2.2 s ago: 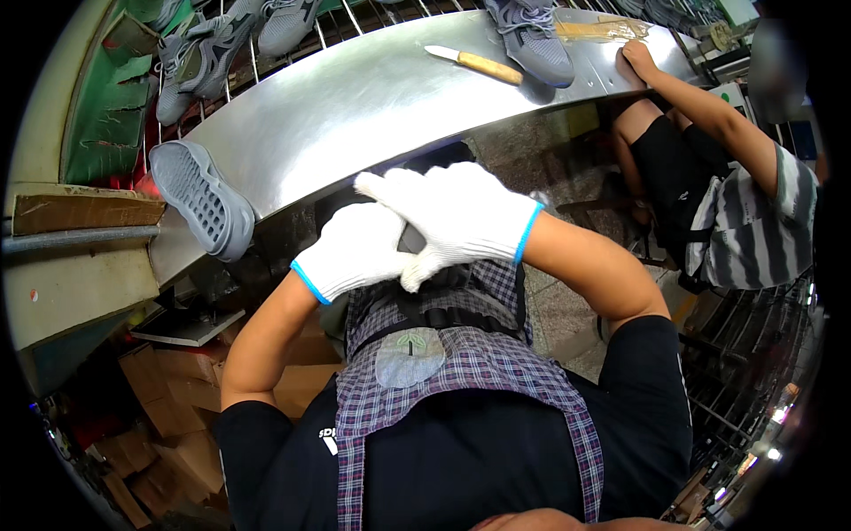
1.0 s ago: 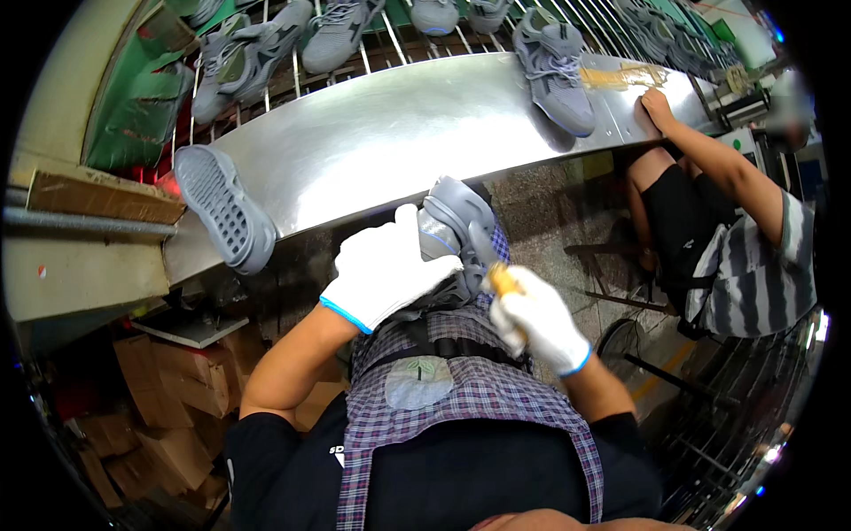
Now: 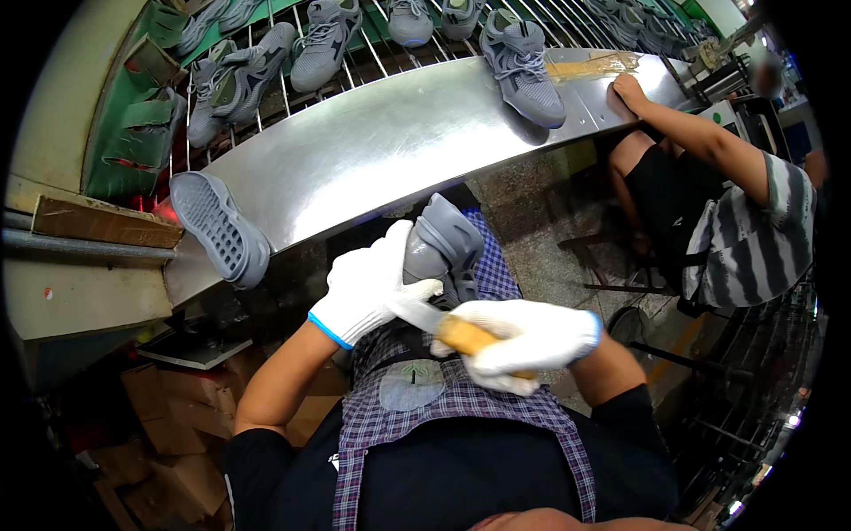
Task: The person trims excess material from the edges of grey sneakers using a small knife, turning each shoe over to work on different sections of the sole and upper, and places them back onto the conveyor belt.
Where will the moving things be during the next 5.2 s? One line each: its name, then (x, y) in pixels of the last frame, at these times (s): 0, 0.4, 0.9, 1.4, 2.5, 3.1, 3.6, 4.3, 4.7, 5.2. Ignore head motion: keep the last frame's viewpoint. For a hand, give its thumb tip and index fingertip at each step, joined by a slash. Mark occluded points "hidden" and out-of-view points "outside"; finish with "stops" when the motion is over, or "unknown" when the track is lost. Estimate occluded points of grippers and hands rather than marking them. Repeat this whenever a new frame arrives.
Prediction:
wooden-handled knife: (455, 332) (465, 198) (468, 107) (468, 107) (468, 107) (468, 107) (468, 107) (468, 107) (464, 107) (449, 145)
grey sneaker with sole: (436, 250) (438, 267) (425, 281) (441, 252) (444, 242) (455, 268) (445, 191) (445, 162) (307, 90) (372, 156)
left hand: (438, 289)/(407, 225) (436, 311)/(424, 234) (366, 308)/(365, 245) (441, 319)/(429, 265) (478, 291)/(431, 244) (433, 316)/(401, 305) (428, 250)/(370, 147) (485, 223)/(514, 195) (273, 100)/(238, 92) (376, 208)/(308, 189)
right hand: (471, 344)/(444, 330) (430, 149)/(434, 111) (489, 262)/(477, 243) (458, 319)/(456, 255) (483, 291)/(462, 235) (474, 307)/(452, 236) (447, 190)/(430, 152) (519, 172)/(527, 135) (476, 118)/(474, 92) (455, 152)/(439, 142)

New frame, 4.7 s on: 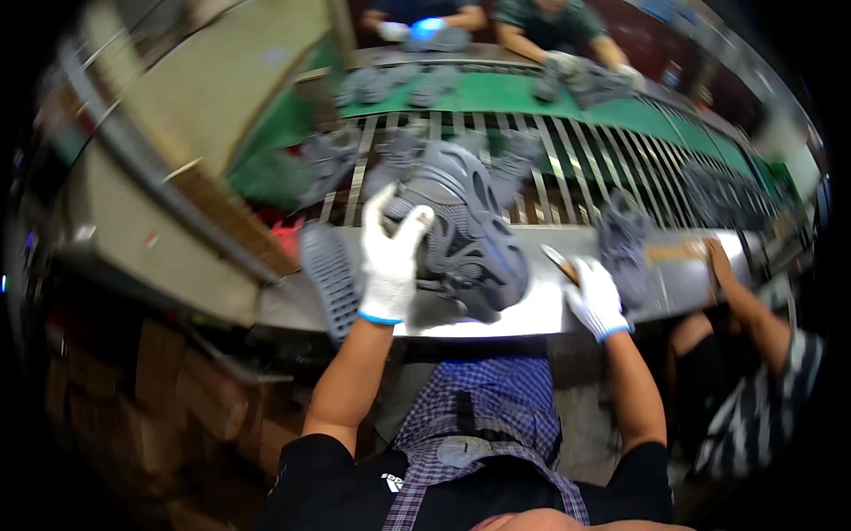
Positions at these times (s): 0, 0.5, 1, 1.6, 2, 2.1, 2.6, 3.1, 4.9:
wooden-handled knife: (566, 269) (548, 307) (490, 309) (491, 272) (482, 301) (518, 285) (453, 317) (505, 288) (602, 276)
grey sneaker with sole: (463, 228) (487, 295) (500, 279) (481, 284) (489, 281) (486, 287) (488, 276) (489, 269) (526, 229)
left hand: (435, 226)/(404, 199) (473, 336)/(427, 301) (470, 330)/(441, 249) (463, 326)/(442, 248) (458, 323)/(443, 255) (461, 322)/(444, 253) (450, 310)/(437, 248) (460, 305)/(450, 231) (519, 222)/(489, 176)
right hand: (573, 282)/(578, 259) (553, 316)/(541, 301) (494, 318)/(484, 326) (497, 275)/(502, 296) (490, 301)/(493, 324) (518, 291)/(520, 311) (452, 329)/(465, 326) (510, 306)/(520, 297) (545, 174)/(536, 156)

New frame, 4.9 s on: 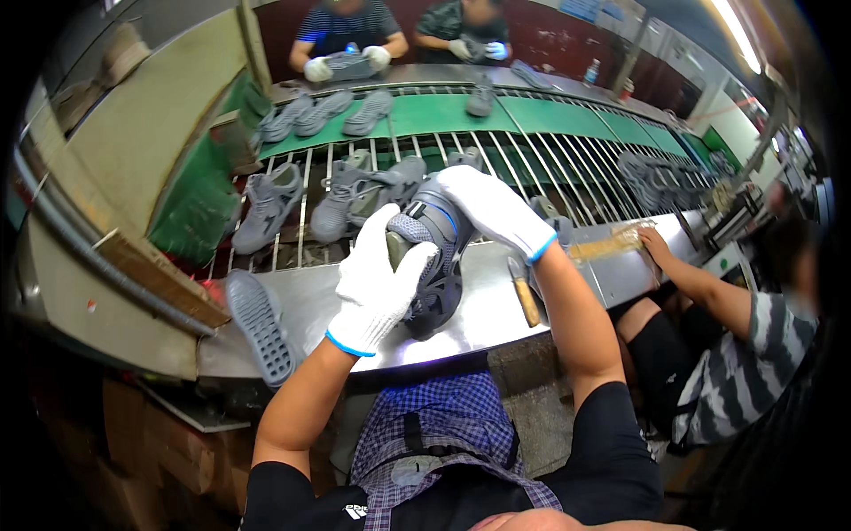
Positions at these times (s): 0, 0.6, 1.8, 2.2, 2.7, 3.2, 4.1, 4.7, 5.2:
wooden-handled knife: (524, 292) (524, 292) (524, 292) (526, 313) (458, 317) (476, 311) (491, 286) (459, 282) (426, 335)
grey sneaker with sole: (432, 255) (396, 251) (403, 314) (414, 320) (417, 329) (423, 320) (428, 319) (416, 325) (387, 326)
left hand: (423, 250)/(389, 208) (380, 247)/(348, 210) (430, 381)/(443, 349) (403, 334)/(393, 275) (415, 337)/(419, 276) (419, 330)/(422, 292) (438, 332)/(435, 273) (427, 331)/(424, 272) (366, 305)/(370, 287)
right hand: (446, 197)/(439, 180) (423, 259)/(430, 230) (484, 294)/(478, 287) (532, 323)/(535, 301) (442, 334)/(454, 320) (460, 327)/(462, 327) (463, 302)/(469, 288) (430, 296)/(442, 281) (433, 359)/(426, 318)

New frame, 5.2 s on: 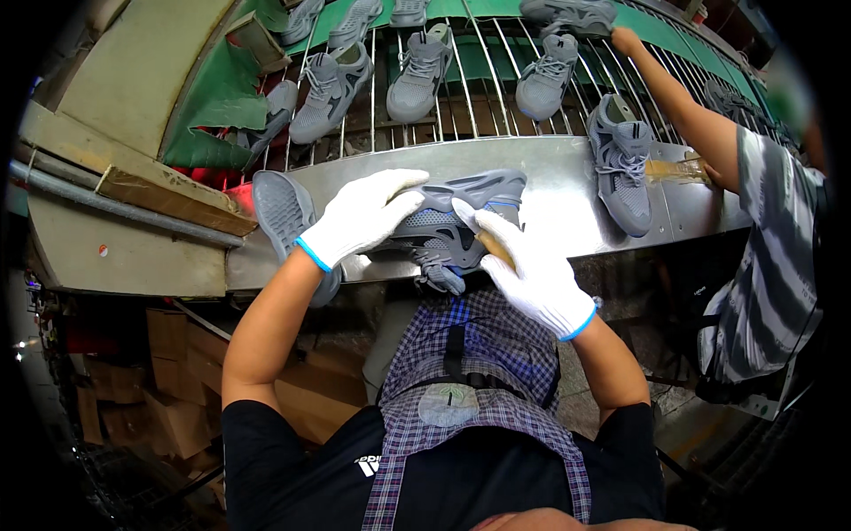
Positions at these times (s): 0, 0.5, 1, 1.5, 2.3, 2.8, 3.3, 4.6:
wooden-handled knife: (489, 240) (463, 242) (488, 222) (505, 209) (517, 177) (584, 197) stops
grey sneaker with sole: (439, 223) (458, 220) (457, 217) (461, 220) (465, 223) (436, 256) (625, 123) hidden
grey laced sneaker upper: (621, 165) (621, 165) (621, 165) (621, 165) (621, 165) (621, 165) hidden (499, 284)
left hand: (415, 198)/(420, 177) (419, 251)/(443, 193) (433, 247)/(453, 192) (429, 243)/(453, 196) (428, 226)/(438, 185) (427, 304)/(402, 279) (473, 231)/(454, 155) (478, 269)/(501, 269)
right hand: (490, 266)/(484, 217) (457, 260)/(459, 245) (499, 224)/(482, 229) (499, 220)/(512, 220) (514, 200)/(524, 193) (479, 212)/(481, 210) (689, 135)/(632, 108) (492, 402)/(484, 361)

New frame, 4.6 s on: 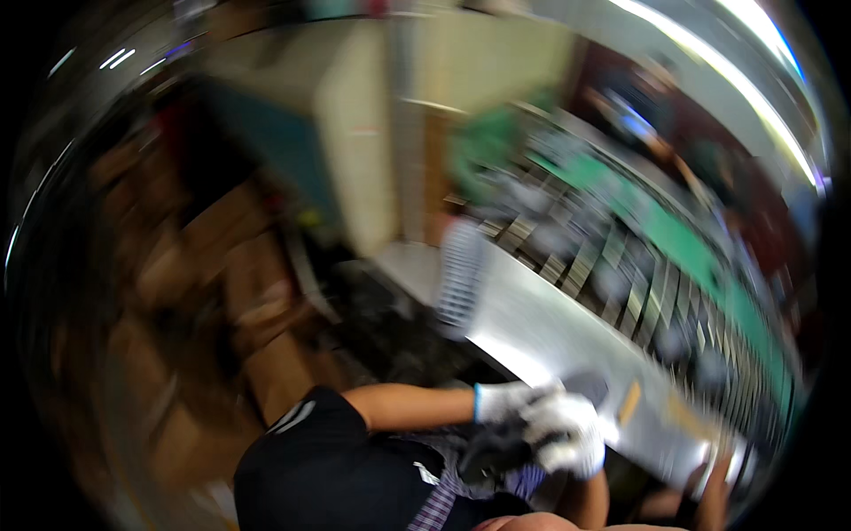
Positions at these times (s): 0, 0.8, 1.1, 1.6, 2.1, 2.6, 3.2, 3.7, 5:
grey laced sneaker upper: (565, 405) (576, 385) (593, 437) (549, 437) (540, 478) (533, 482) (537, 479) (544, 479) (556, 484)
grey rubber sole: (460, 276) (460, 276) (460, 276) (482, 307) (566, 425) (588, 438) (587, 433) (552, 429) (565, 450)
left hand: (553, 391)/(564, 402) (561, 423)/(590, 348) (584, 446)/(621, 399) (515, 249)/(513, 253) (568, 417)/(589, 406) (579, 427)/(594, 425) (572, 421)/(586, 423) (561, 447)/(592, 414) (560, 456)/(584, 436)
right hand: (530, 462)/(534, 439) (548, 397)/(546, 390) (605, 423)/(587, 420) (572, 438)/(545, 428) (571, 474)/(541, 455) (552, 479)/(530, 465) (556, 470)/(534, 457) (567, 479)/(548, 461) (574, 488)/(553, 461)

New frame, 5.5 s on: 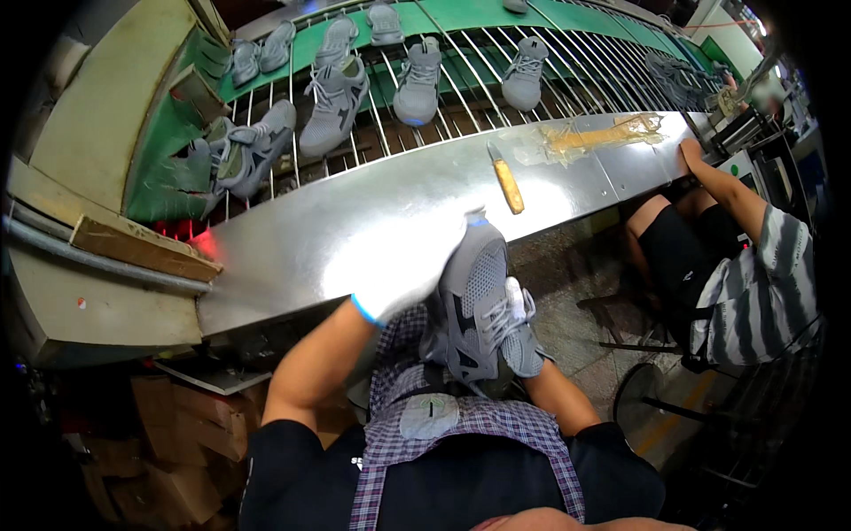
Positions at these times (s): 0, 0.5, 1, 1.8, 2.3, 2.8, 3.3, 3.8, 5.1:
grey laced sneaker upper: (484, 305) (411, 338) (410, 324) (410, 337) (408, 340) (403, 323) (408, 342) (411, 314) (448, 296)
grey rubber sole: (436, 312) (447, 295) (465, 315) (440, 287) (436, 303) (439, 291) (435, 288) (431, 285) (474, 338)
left hand: (460, 227)/(475, 208) (404, 295)/(388, 227) (412, 299)/(388, 220) (423, 247)/(422, 250) (412, 241)/(404, 252) (342, 225)/(368, 230) (359, 251)/(363, 222) (384, 313)/(375, 250) (468, 383)/(448, 341)
right hand: (508, 276)/(477, 287) (488, 351)/(466, 300) (422, 261)/(407, 236) (446, 303)/(441, 252) (444, 313)/(425, 262) (446, 318)/(438, 274) (380, 289)/(384, 235) (529, 292)/(467, 271) (473, 371)/(480, 318)

